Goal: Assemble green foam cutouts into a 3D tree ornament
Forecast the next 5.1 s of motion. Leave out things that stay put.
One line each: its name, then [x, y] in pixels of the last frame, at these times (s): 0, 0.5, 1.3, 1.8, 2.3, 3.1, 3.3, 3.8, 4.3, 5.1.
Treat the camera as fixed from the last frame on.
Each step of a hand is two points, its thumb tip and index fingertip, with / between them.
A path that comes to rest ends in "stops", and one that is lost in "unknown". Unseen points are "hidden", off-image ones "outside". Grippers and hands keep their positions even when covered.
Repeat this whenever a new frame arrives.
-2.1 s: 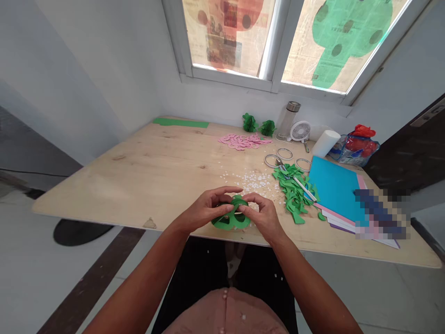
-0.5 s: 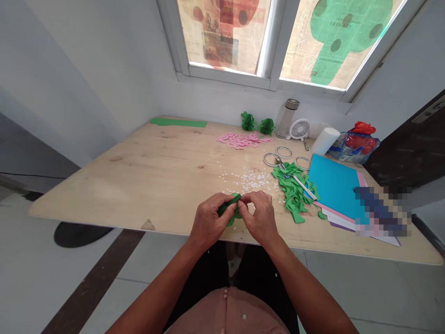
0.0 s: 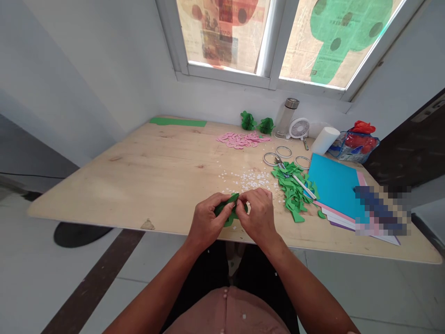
left hand: [234, 205]/[237, 203] [234, 205]/[238, 202] [232, 203]/[235, 200] [230, 202]/[232, 200] [229, 201]/[231, 198] [229, 195]/[230, 199] [228, 196]/[230, 199] [233, 202]/[236, 196] [238, 202]/[243, 197] [238, 203]/[236, 203]
right hand: [240, 201]/[239, 206] [239, 201]/[240, 206] [237, 200]/[237, 205] [237, 199]/[236, 205] [233, 199]/[234, 203] [253, 201]/[251, 206] [253, 201]/[248, 201] [240, 207]/[239, 188] [244, 203]/[242, 189] [245, 201]/[243, 190]

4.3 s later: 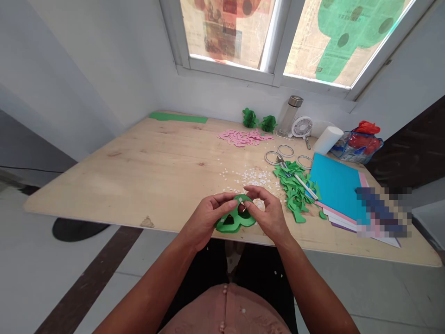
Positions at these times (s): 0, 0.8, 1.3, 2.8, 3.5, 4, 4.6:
green layered foam cutout ornament: [235, 214] [235, 214] [231, 209] [230, 198] [228, 210] [230, 211] [241, 208]
left hand: [241, 202]/[245, 197] [240, 203]/[238, 203] [238, 204]/[241, 200] [233, 204]/[237, 199] [231, 198]/[232, 196] [233, 199]/[233, 198] [233, 209]/[235, 194]
right hand: [246, 203]/[244, 189] [247, 201]/[245, 190] [240, 203]/[240, 208] [239, 202]/[237, 209] [261, 200]/[259, 202] [254, 200]/[248, 197] [250, 196]/[249, 187]

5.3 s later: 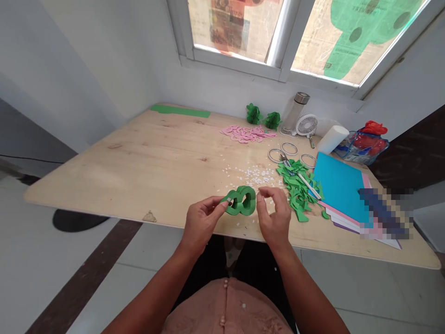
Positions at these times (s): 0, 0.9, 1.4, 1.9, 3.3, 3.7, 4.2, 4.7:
green layered foam cutout ornament: [239, 200] [241, 198] [238, 195] [236, 190] [234, 187] stops
left hand: [231, 203]/[233, 200] [232, 209]/[240, 207] [229, 204]/[235, 201] [228, 203]/[232, 199] [227, 199]/[231, 195] [226, 198]/[229, 194] [227, 196]/[230, 192] [228, 196]/[232, 192]
right hand: [259, 197]/[257, 193] [237, 206]/[234, 212] [239, 203]/[237, 210] [236, 202]/[231, 205] [232, 197]/[229, 202] [232, 197]/[230, 204] [232, 195]/[230, 200] [234, 194]/[233, 201]

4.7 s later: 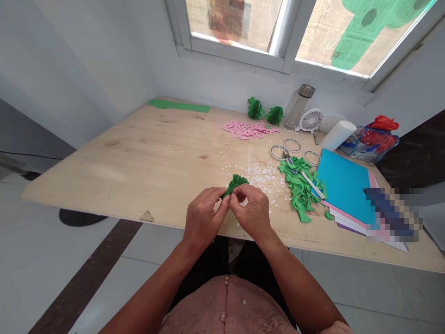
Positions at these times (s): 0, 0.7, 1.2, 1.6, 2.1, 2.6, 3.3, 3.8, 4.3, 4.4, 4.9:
green layered foam cutout ornament: [236, 186] [241, 194] [245, 197] [254, 206] [254, 212] [248, 211] [239, 205] [246, 217] [247, 234] [245, 239] [232, 256]
left hand: [228, 197]/[232, 193] [231, 192]/[234, 194] [232, 195]/[234, 197] [240, 201]/[242, 203] [243, 206]/[245, 198] [236, 203]/[241, 197] [235, 201]/[233, 192] [241, 209]/[239, 192] [242, 228]/[244, 217] [241, 231]/[243, 225] [224, 253]/[226, 244]
right hand: [234, 195]/[233, 202] [273, 208]/[268, 206] [276, 208]/[270, 210] [257, 227]/[270, 188] [264, 214]/[274, 188] [259, 205]/[265, 187] [250, 206]/[260, 183] [255, 215]/[260, 190] [255, 231]/[258, 207] [254, 236]/[256, 212] [241, 255]/[244, 229]

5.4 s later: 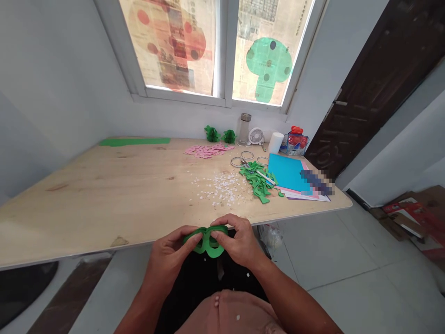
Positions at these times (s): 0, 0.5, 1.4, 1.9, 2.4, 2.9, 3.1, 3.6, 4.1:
green layered foam cutout ornament: [207, 240] [208, 238] [218, 217] [210, 200] [212, 200] [216, 202] [215, 203] [211, 205] [209, 206]
left hand: [205, 236]/[203, 234] [208, 236]/[206, 235] [212, 219]/[216, 207] [211, 208]/[206, 194] [213, 210]/[211, 195] [218, 212]/[220, 195] [217, 212]/[220, 197] [213, 213]/[216, 198] [210, 212]/[215, 200]
right hand: [213, 232]/[210, 230] [213, 232]/[212, 222] [222, 208]/[218, 202] [226, 201]/[223, 200] [216, 201]/[217, 200] [211, 202]/[214, 203] [209, 204]/[213, 204] [208, 205]/[210, 204] [210, 204]/[208, 204]

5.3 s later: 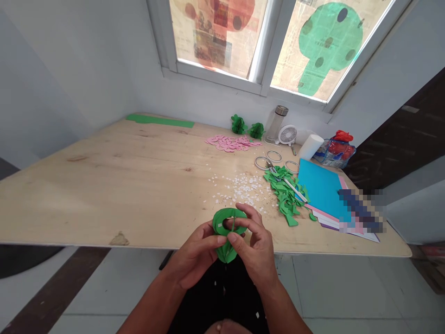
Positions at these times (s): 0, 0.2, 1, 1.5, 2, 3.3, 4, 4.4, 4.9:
left hand: [229, 237]/[235, 222] [228, 234]/[235, 222] [226, 225]/[232, 224] [232, 246]/[240, 224] [228, 240]/[235, 225] [229, 232]/[234, 224] [229, 230]/[232, 225] stops
right hand: [229, 235]/[228, 225] [229, 235]/[227, 226] [233, 234]/[230, 229] [230, 234]/[233, 234] [228, 238]/[229, 237] [226, 237]/[230, 233] [232, 236]/[232, 235] [238, 234]/[233, 235] [237, 238]/[228, 236]

